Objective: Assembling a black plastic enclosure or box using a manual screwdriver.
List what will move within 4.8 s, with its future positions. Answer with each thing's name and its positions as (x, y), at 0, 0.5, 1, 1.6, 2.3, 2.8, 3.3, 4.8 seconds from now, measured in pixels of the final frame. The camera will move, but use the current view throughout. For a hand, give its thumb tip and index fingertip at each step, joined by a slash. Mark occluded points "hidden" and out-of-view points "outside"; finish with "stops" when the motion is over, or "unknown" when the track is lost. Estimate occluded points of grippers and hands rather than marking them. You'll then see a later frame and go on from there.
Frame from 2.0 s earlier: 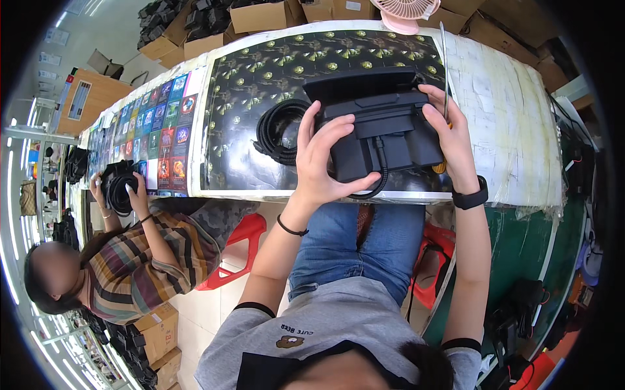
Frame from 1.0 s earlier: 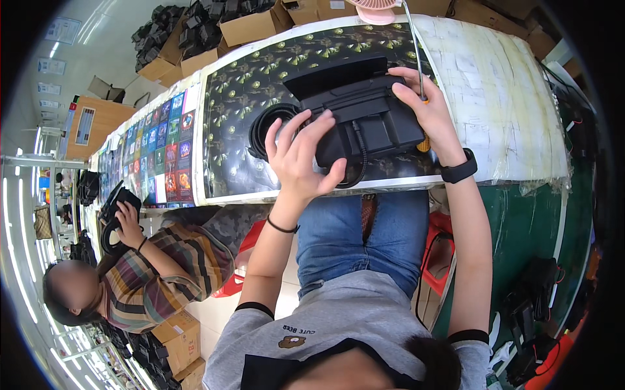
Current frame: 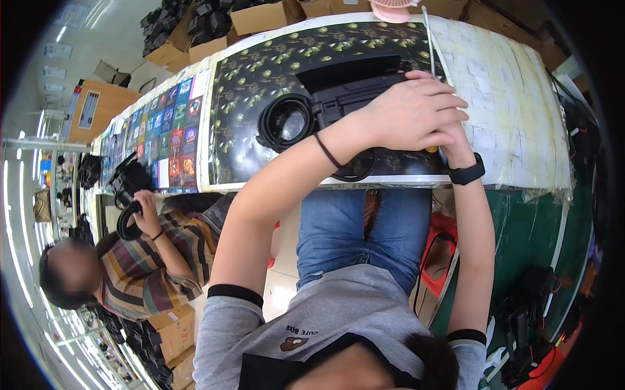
black plastic case with coiled cable: (356, 102) (372, 110) (301, 84) (303, 86) (305, 87) (304, 87) (301, 86) (332, 135)
orange-handled screwdriver: (434, 70) (462, 96) (395, 93) (356, 122) (361, 143) (346, 145) (349, 160) (426, 98)
left hand: (453, 140)/(465, 115) (386, 116)/(392, 76) (290, 72)/(290, 57) unknown
right hand: (412, 92)/(406, 72) (444, 93)/(444, 71) (411, 123)/(403, 84) (395, 157)/(366, 122) (377, 155)/(356, 131) (373, 177)/(354, 141) (359, 173)/(342, 146) (391, 109)/(412, 112)

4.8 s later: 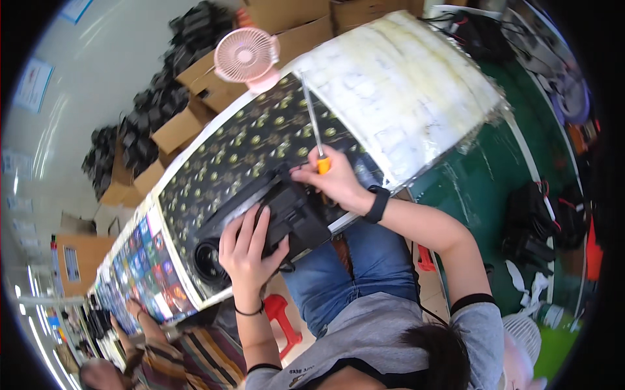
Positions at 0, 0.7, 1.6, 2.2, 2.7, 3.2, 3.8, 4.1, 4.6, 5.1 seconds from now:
black plastic case with coiled cable: (273, 214) (212, 211) (149, 293) stops
black plastic case with coiled cable: (480, 37) (480, 37) (504, 53) (520, 84) (479, 129) (404, 162) (252, 220) (230, 228) (263, 205) (270, 216)
orange-handled screwdriver: (319, 144) (406, 48) (485, 62) (513, 77) (444, 109) (354, 164) (246, 294) (250, 281) (379, 175) (355, 190)
left hand: (279, 234)/(268, 209) (207, 216)/(193, 200) (340, 240)/(333, 212) (347, 234)/(338, 205) (347, 239)/(343, 209) (329, 229)/(318, 201) (213, 265)/(206, 252) (198, 247)/(198, 231) (241, 222)/(224, 213) (261, 245)/(241, 224)
right hand: (297, 173)/(314, 165) (386, 51)/(389, 46) (489, 71)/(490, 69) (510, 89)/(511, 87) (447, 121)/(442, 117) (372, 173)/(365, 172) (260, 274)/(260, 273) (264, 279)/(262, 270) (358, 191)/(370, 200) (331, 221)/(353, 217)

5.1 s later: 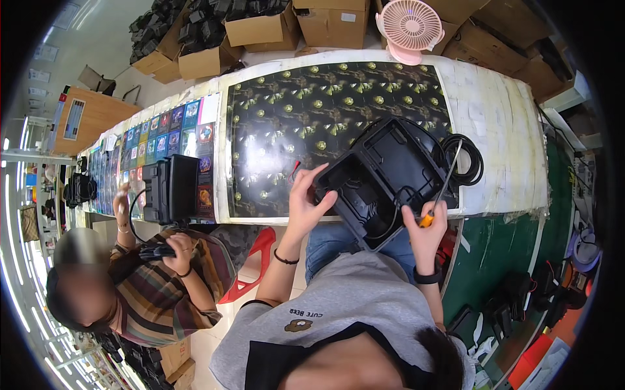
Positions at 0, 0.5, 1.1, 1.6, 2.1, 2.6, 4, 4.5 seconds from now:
black plastic case with coiled cable: (379, 182) (356, 139) (358, 141) (355, 141) (355, 142) (356, 140) (357, 144) (360, 152)
orange-handled screwdriver: (438, 198) (430, 132) (426, 156) (420, 157) (417, 158) (417, 157) (419, 165) (437, 118)
left hand: (335, 195)/(324, 165) (340, 191)/(308, 163) (313, 183)/(326, 159) (339, 163)/(340, 154) (302, 199)/(312, 197) (321, 197)/(329, 184) (377, 202)/(394, 185) (374, 211)/(380, 205)
right hand: (406, 209)/(425, 217) (403, 145)/(419, 146) (400, 170)/(418, 172) (395, 172)/(413, 173) (395, 171)/(411, 175) (395, 172)/(411, 175) (406, 171)/(413, 176) (420, 120)/(433, 126)

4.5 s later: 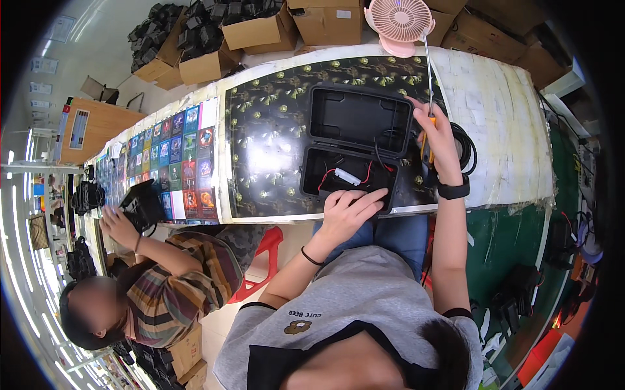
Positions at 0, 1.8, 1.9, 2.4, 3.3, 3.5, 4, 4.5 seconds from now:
black plastic case with coiled cable: (354, 148) (358, 127) (356, 128) (358, 137) (357, 131) (358, 130) (355, 127) (359, 124)
orange-handled screwdriver: (431, 109) (448, 102) (447, 102) (456, 127) (442, 136) (439, 136) stops
left hand: (371, 207)/(378, 201) (382, 192)/(395, 179) (384, 191)/(399, 178) (332, 189)/(321, 193) (323, 165)/(316, 167) (328, 160)/(315, 146) (337, 161)/(327, 138) (329, 159)/(329, 121)
right hand: (413, 112)/(427, 119) (412, 102)/(427, 114) (409, 102)/(425, 113) (412, 134)/(432, 143) (402, 144)/(421, 151) (401, 143)/(419, 150) (401, 139)/(418, 147) (410, 136)/(426, 147)

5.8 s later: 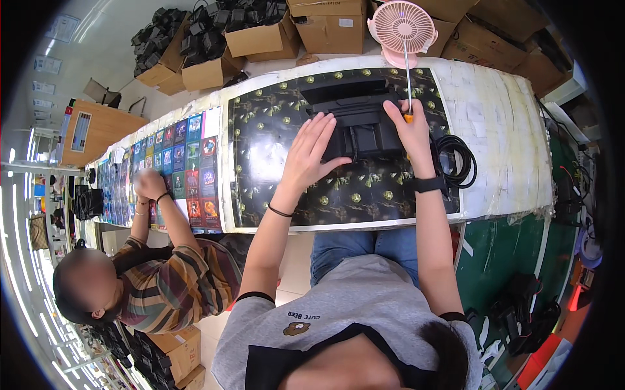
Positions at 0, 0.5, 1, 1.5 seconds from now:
left hand: (346, 158)/(333, 118) (368, 139)/(366, 107) (417, 133)/(417, 101) (416, 132)/(415, 104)
right hand: (384, 103)/(405, 112) (384, 103)/(403, 109) (389, 109)/(400, 97) (386, 111)/(393, 94)

